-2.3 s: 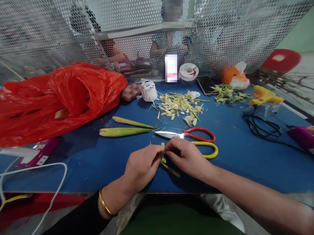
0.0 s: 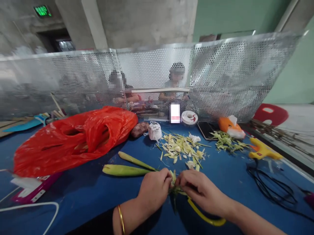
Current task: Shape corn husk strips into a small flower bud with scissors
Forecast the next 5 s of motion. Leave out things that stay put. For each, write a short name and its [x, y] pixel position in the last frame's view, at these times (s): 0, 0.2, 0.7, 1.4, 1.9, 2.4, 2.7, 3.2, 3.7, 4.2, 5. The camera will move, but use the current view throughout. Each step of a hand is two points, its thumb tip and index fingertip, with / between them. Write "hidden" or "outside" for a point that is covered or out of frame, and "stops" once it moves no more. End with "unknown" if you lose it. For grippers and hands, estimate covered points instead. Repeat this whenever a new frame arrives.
tied corn husk flower bud: [174, 187] [176, 188] [179, 192] [176, 189] [175, 195] [180, 184] [179, 183] [179, 183] [177, 182] [175, 188] [174, 192]
left hand: [168, 178]/[172, 183] [171, 179]/[172, 184] [180, 184]/[176, 187] [178, 179]/[176, 185] [180, 185]/[175, 190] [179, 182]/[178, 186] [178, 177]/[175, 181] [178, 177]/[175, 181] [179, 173]/[175, 180] [181, 184]/[178, 183] [179, 187]/[180, 186]
right hand: [185, 185]/[186, 192] [188, 186]/[186, 192] [189, 185]/[188, 191] [182, 182]/[179, 181] [177, 181]/[182, 190] [183, 172]/[186, 179] [184, 172]/[186, 179] [183, 173]/[186, 181] [182, 173]/[186, 182] [181, 180]/[183, 185] [177, 180]/[182, 187]

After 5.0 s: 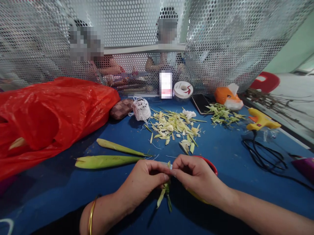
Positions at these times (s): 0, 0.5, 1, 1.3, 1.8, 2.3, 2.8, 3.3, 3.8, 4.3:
tied corn husk flower bud: [166, 184] [169, 182] [170, 181] [171, 181] [169, 179] [170, 181] [169, 179] [170, 179] [170, 178] [168, 174]
left hand: [173, 179]/[173, 175] [175, 171]/[169, 173] [174, 170]/[168, 171] [175, 168]/[168, 171] [173, 171]/[165, 171] [169, 174]/[168, 177] [165, 170]/[170, 168] [167, 172]/[171, 171] [166, 170]/[169, 168] [161, 163]/[165, 159]
right hand: [170, 170]/[176, 177] [173, 169]/[173, 169] [175, 168]/[172, 169] [175, 169]/[174, 175] [176, 176]/[174, 181] [178, 172]/[170, 166] [176, 172]/[169, 165] [175, 171]/[172, 175] [174, 173]/[172, 172] [182, 172]/[184, 183]

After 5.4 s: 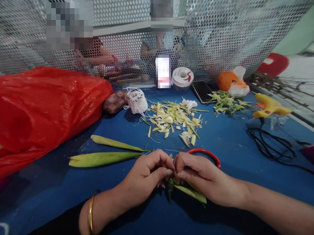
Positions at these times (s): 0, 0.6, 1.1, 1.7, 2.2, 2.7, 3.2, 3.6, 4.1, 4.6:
tied corn husk flower bud: [173, 182] [172, 167] [180, 163] [178, 157] [171, 150] [171, 150] [171, 151] [177, 155] [177, 156] [175, 158]
left hand: [173, 170]/[172, 172] [163, 156]/[160, 169] [183, 160]/[181, 165] [180, 155]/[175, 155] [175, 150]/[173, 150] [176, 155]/[174, 155] [174, 148]/[172, 152] [181, 158]/[178, 159] [177, 154]/[176, 157] [177, 155]/[178, 159]
right hand: [178, 173]/[185, 180] [190, 166]/[193, 176] [199, 165]/[201, 171] [184, 154]/[187, 155] [175, 158]/[178, 152] [175, 158]/[172, 160] [190, 136]/[191, 138] [184, 158]/[181, 165] [183, 146]/[182, 134] [180, 155]/[182, 162]

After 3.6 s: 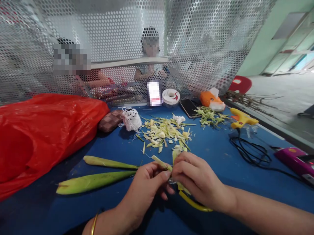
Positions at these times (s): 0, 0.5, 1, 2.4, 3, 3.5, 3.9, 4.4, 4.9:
scissors with red and yellow handles: [180, 187] [180, 187] [180, 187] [189, 159] [186, 163] [183, 168] [181, 171] stops
tied corn husk flower bud: [171, 169] [171, 170] [169, 173] [131, 139] [140, 146] [148, 151] [150, 155] stops
left hand: [174, 171]/[172, 173] [170, 167]/[170, 171] [170, 168]/[172, 173] [132, 136]/[132, 144] [141, 140]/[142, 148] [151, 148]/[149, 151] [152, 153]/[153, 156] stops
right hand: [176, 172]/[175, 179] [175, 159]/[174, 149] [174, 168]/[176, 176] [193, 168]/[175, 151] unknown

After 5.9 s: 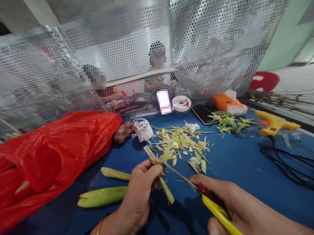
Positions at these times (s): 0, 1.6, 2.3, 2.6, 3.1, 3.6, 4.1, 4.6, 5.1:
scissors with red and yellow handles: [200, 193] hidden [199, 181] [199, 181] [199, 181] [207, 164] [210, 161] [210, 170] [212, 170]
tied corn husk flower bud: [161, 168] [161, 160] [162, 165] [162, 164] [164, 165] [164, 163] [171, 169] [184, 182] [193, 198]
left hand: [163, 164]/[164, 167] [159, 159]/[157, 159] [163, 161]/[162, 164] [163, 162]/[160, 163] [163, 161]/[162, 164] [163, 160]/[161, 162] [170, 168]/[165, 169] [187, 183]/[181, 182] [192, 190]/[193, 191]

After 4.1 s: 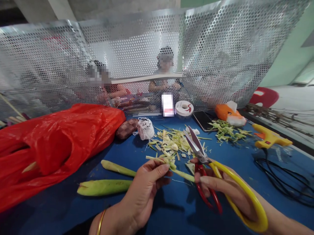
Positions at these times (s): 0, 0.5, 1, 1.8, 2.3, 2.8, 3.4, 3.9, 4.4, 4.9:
scissors with red and yellow handles: [207, 163] [207, 172] [209, 171] [210, 176] [211, 181] [209, 176] [203, 192] [203, 191] [203, 192] [209, 168]
tied corn husk flower bud: [171, 166] [182, 180] [189, 194] [188, 196] [189, 193] [160, 154] [166, 163] [164, 162] [163, 161] [167, 161]
left hand: [171, 165]/[166, 166] [184, 180]/[179, 179] [189, 187]/[189, 189] [195, 205]/[186, 196] [191, 196]/[188, 199] [160, 155]/[159, 162] [167, 166]/[166, 168] [166, 167]/[165, 168] [167, 166]/[165, 168] [170, 167]/[174, 168]
right hand: [199, 174]/[193, 167] [194, 189]/[189, 169] [200, 189]/[191, 167] [197, 190]/[193, 169] [196, 194]/[192, 172] [205, 205]/[198, 178] [201, 214]/[192, 194] [196, 212]/[203, 207] [198, 211]/[199, 209] [200, 178]/[193, 170]

